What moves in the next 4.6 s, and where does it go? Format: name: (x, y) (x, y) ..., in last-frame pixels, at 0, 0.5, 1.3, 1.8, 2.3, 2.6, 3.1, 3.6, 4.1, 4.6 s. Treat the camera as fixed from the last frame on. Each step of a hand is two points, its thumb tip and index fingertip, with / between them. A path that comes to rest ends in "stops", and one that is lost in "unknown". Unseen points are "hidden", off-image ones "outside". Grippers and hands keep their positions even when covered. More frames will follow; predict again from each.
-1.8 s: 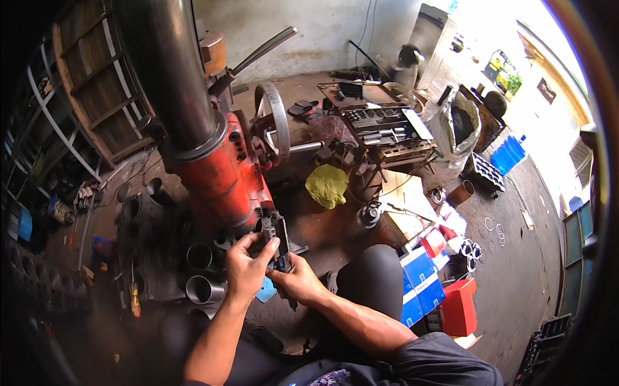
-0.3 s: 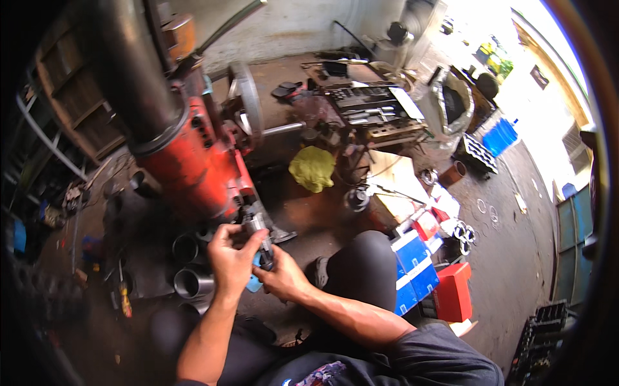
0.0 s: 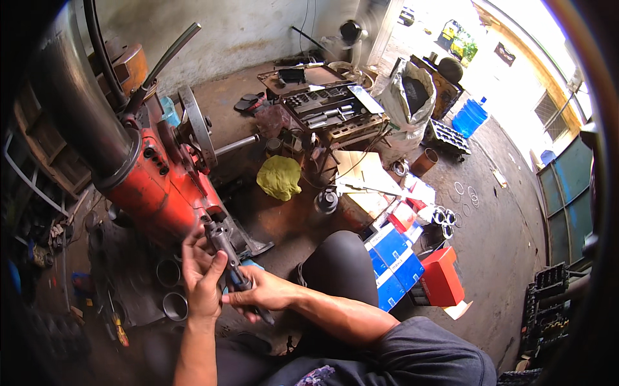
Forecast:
metal setting micrometer with blue frame: (237, 277) (172, 317) (168, 308) (165, 303) (170, 313) stops
cylindrical steel cutter holder: (221, 242) (126, 286) (114, 274) (121, 280) (126, 290) stops
left hand: (215, 251)/(209, 233) (118, 298)/(124, 261) (110, 288)/(117, 261) (119, 291)/(123, 259) (115, 305)/(118, 267) (112, 302)/(116, 266) (114, 298)/(121, 262) stops
right hand: (222, 299)/(232, 299) (328, 150)/(336, 148) (342, 112)/(345, 109) (345, 139)/(344, 133) (206, 331)/(210, 323) (215, 336)/(222, 327) (219, 334)/(225, 345) (218, 330)/(222, 342) (217, 329)/(221, 342) (216, 339)/(219, 334)

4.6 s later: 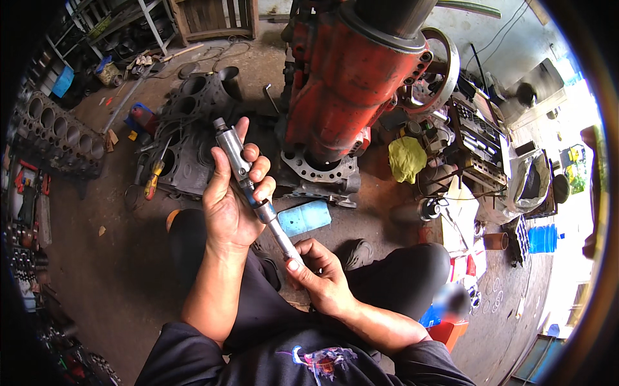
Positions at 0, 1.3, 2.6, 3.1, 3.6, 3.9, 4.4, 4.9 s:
right hand: (287, 265)/(289, 261) (302, 253)/(285, 269) (305, 253)/(287, 270) (305, 252)/(286, 270) (304, 252)/(285, 269) stops

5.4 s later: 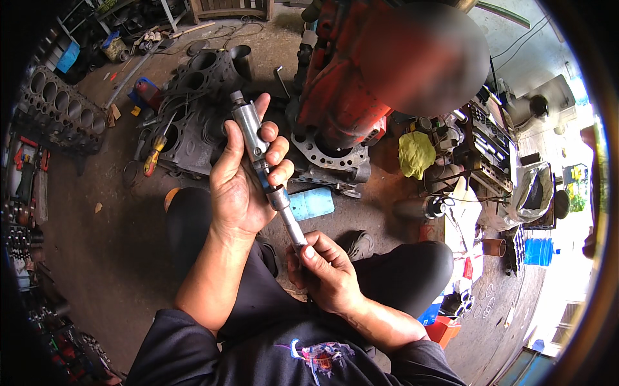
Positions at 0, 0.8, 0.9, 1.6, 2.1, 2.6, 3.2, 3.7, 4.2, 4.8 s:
metal setting micrometer with blue frame: (278, 199) (276, 204) (276, 204) (277, 199) (277, 200) (277, 200) (286, 202) (310, 199) (310, 187) (337, 196)
cylindrical steel cutter holder: (246, 124) (245, 127) (245, 127) hidden hidden hidden (283, 143) (328, 174) (331, 184) (325, 179)
small steel hex key: hidden hidden hidden hidden hidden hidden (345, 204) (327, 209) (324, 214) (354, 183)
right hand: (306, 248)/(293, 252) (303, 255)/(293, 255) (303, 255)/(293, 255) (304, 252)/(293, 254) (304, 252)/(292, 252) (304, 251)/(292, 252) (356, 216)/(345, 201) (340, 221)/(330, 220) (331, 227)/(330, 217) (333, 207)/(335, 204)

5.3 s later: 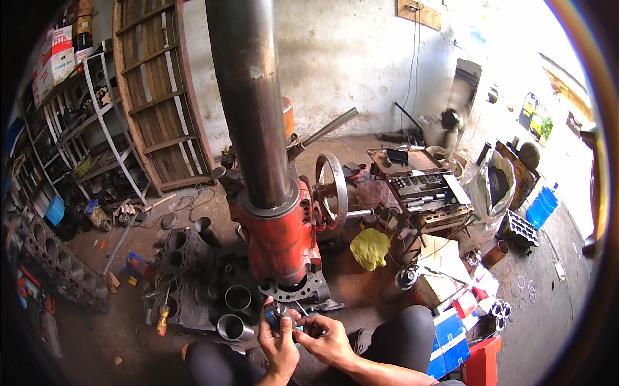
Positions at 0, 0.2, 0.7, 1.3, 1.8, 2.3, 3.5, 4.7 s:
metal setting micrometer with blue frame: (293, 320) (294, 322) (295, 322) (293, 321) (289, 323) (291, 326) (293, 326) (268, 334)
cylindrical steel cutter holder: (282, 313) (283, 314) (282, 313) (282, 312) (279, 312) (282, 315) (281, 315) (280, 331)
small steel hex key: (302, 309) (301, 309) (301, 309) (300, 309) (300, 310) (300, 309) (298, 310) (289, 346)
left hand: (287, 318)/(271, 300) (289, 318)/(273, 300) (287, 318)/(271, 299) (285, 317)/(271, 298) (279, 316)/(269, 296) (283, 317)/(270, 297) (283, 318)/(267, 296) (284, 342)/(273, 305)
right hand: (294, 332)/(297, 326) (293, 332)/(298, 325) (292, 333)/(298, 327) (291, 332)/(297, 326) (291, 336)/(296, 329) (291, 334)/(297, 328) (289, 335)/(297, 329) (292, 356)/(288, 344)

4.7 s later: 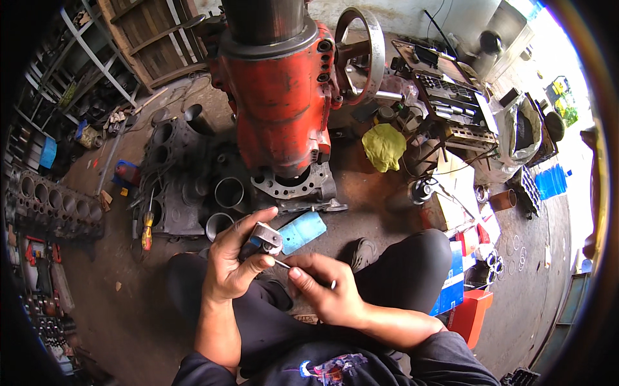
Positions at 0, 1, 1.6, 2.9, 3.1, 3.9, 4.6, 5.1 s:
metal setting micrometer with blue frame: (255, 251) (232, 247) (232, 246) (231, 247) (237, 245) (245, 257) (461, 112) hidden
cylindrical steel cutter holder: (272, 246) (185, 201) (184, 197) (185, 197) (188, 199) (202, 208) (255, 238) (264, 226)
small steel hex key: (283, 264) (277, 254) hidden hidden hidden (262, 238) hidden hidden
left hand: (276, 265)/(266, 206) (163, 206)/(192, 166) stops
right hand: (287, 278)/(282, 260) (271, 284)/(278, 281) (281, 277)/(275, 293) (279, 277)/(270, 298) (278, 275)/(269, 297) (257, 279)/(263, 265) (464, 92)/(461, 96) (441, 75)/(438, 80)

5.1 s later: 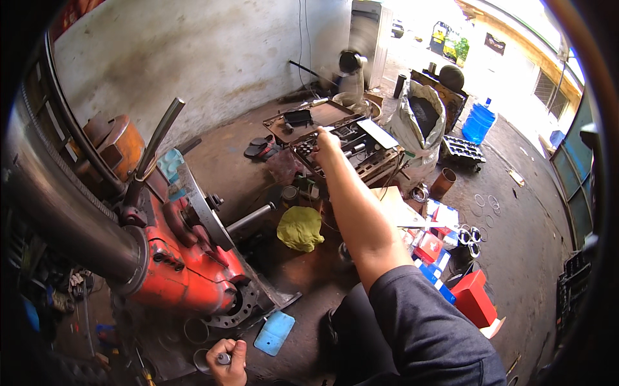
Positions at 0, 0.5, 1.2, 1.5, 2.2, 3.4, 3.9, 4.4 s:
cylindrical steel cutter holder: (224, 359) (241, 358) (225, 366) (253, 323) hidden hidden hidden hidden
yellow and red handled screwdriver: (146, 374) (146, 374) (146, 374) (149, 376) (156, 379) (203, 333) (206, 334) (214, 334)
left hand: (240, 340)/(239, 357) (261, 344)/(249, 360) (241, 370)/(201, 338) outside/(126, 377) outside (199, 347)/(190, 342) (208, 347)/(195, 341) (211, 342)/(212, 353)
right hand: (317, 129)/(317, 136) (343, 139)/(346, 137) (248, 371)/(227, 363) (254, 331)/(258, 320) (246, 306)/(250, 296) (238, 306)/(237, 291) stops

